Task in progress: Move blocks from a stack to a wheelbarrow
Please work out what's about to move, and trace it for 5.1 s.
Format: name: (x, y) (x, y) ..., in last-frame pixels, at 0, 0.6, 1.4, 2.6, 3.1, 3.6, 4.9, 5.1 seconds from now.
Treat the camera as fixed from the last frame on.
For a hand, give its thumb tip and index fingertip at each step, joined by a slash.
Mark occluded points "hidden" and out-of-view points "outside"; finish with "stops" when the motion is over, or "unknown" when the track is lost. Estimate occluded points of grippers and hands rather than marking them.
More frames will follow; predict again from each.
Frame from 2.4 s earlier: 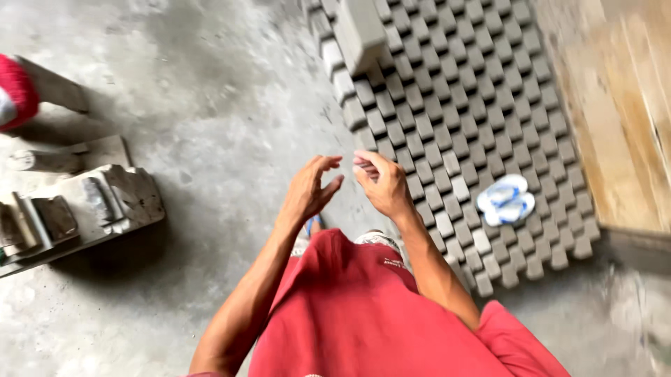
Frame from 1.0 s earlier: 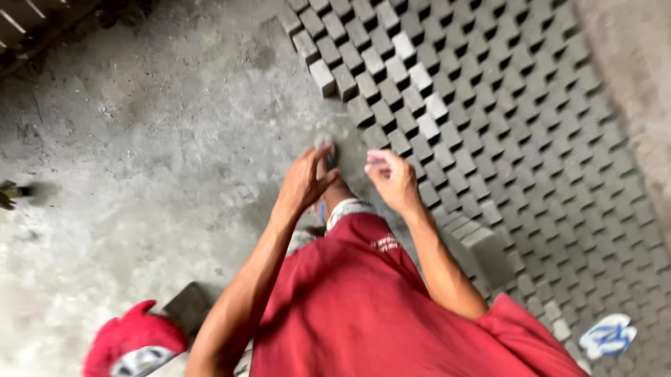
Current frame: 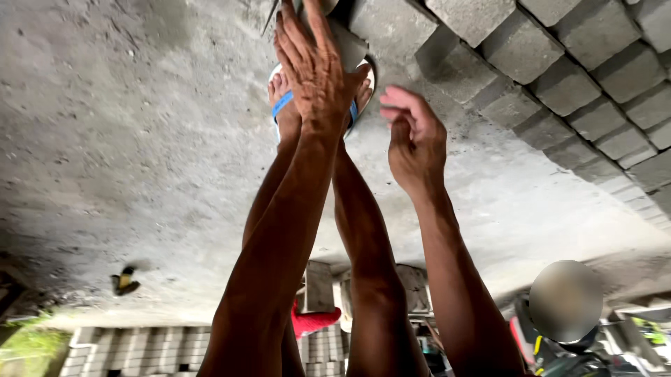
gray concrete block: (338, 47) outside outside outside outside outside outside outside
left hand: (375, 63)/outside outside outside outside outside outside outside outside
right hand: (402, 119)/(388, 91) outside/(435, 337) outside outside outside outside outside outside

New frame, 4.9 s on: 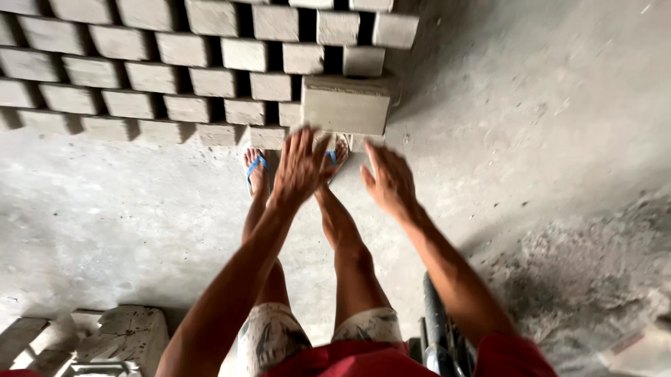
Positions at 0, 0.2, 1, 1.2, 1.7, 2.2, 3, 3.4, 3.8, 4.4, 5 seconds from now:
left hand: (338, 172)/(328, 137) (313, 239)/(304, 228) outside outside outside outside outside outside outside outside unknown
right hand: (363, 165)/(364, 141) (355, 229)/(366, 238) outside outside outside outside outside outside outside outside outside

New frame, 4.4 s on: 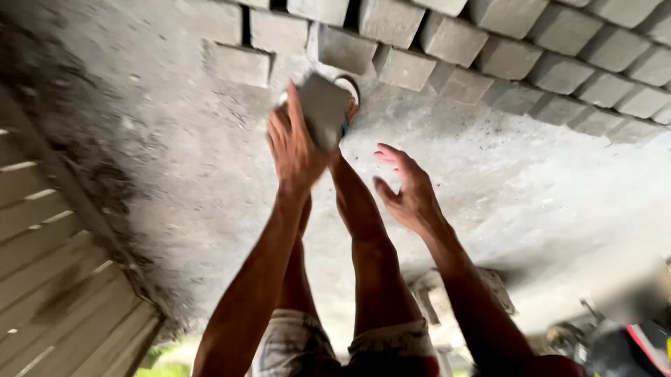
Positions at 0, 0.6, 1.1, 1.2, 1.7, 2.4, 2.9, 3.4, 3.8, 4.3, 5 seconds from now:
gray concrete block: (318, 109) outside outside outside outside outside outside outside outside outside outside
left hand: (333, 134)/(290, 86) outside outside outside outside outside outside outside outside outside outside
right hand: (376, 181)/(380, 146) outside outside outside outside outside outside outside outside outside outside

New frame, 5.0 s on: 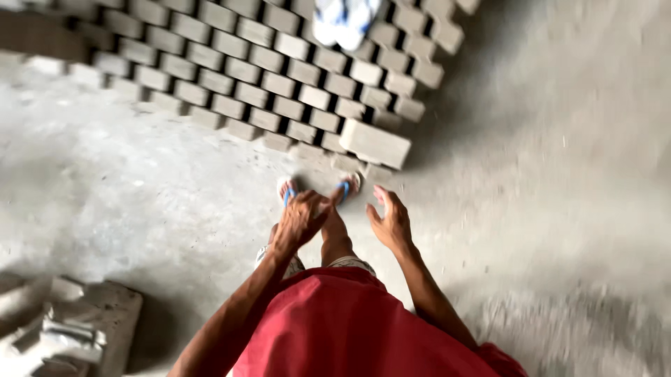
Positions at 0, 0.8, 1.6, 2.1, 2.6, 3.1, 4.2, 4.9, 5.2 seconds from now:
left hand: (331, 211)/(329, 205) outside outside outside outside outside outside outside outside
right hand: (368, 207)/(375, 186) (13, 266)/(6, 249) outside outside outside outside outside outside outside

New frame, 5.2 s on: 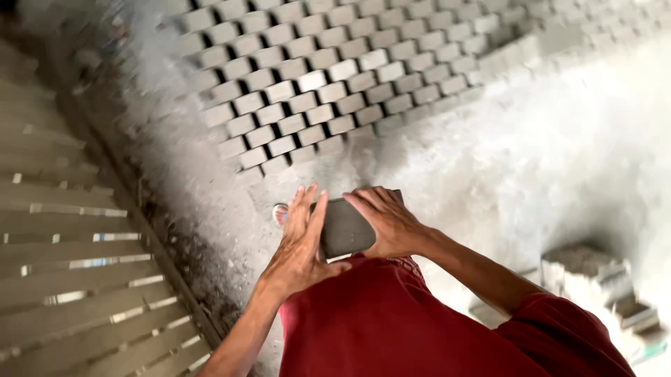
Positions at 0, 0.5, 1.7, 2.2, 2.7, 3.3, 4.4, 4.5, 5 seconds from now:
gray concrete block: (351, 225) (554, 207) outside outside outside outside outside stops
left hand: (347, 270)/(324, 193) (564, 227)/(605, 173) outside outside outside outside outside outside outside
right hand: (365, 253)/(343, 198) (544, 233)/(567, 185) outside outside outside outside outside outside outside

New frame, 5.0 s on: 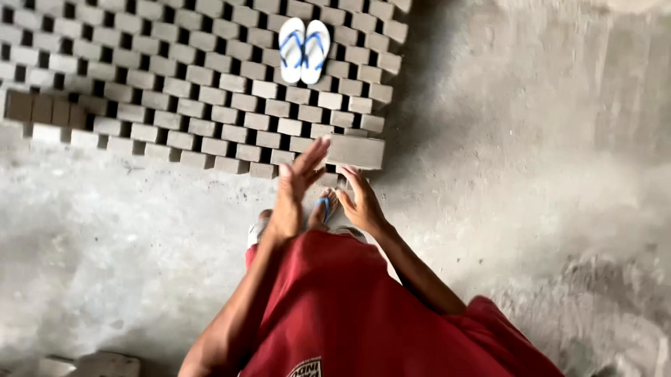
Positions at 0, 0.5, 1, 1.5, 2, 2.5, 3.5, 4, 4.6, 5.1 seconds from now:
left hand: (277, 164)/(322, 136) (108, 272)/(96, 253) outside outside outside outside outside outside outside outside
right hand: (337, 190)/(339, 167) (155, 242)/(144, 227) outside outside outside outside outside outside outside outside

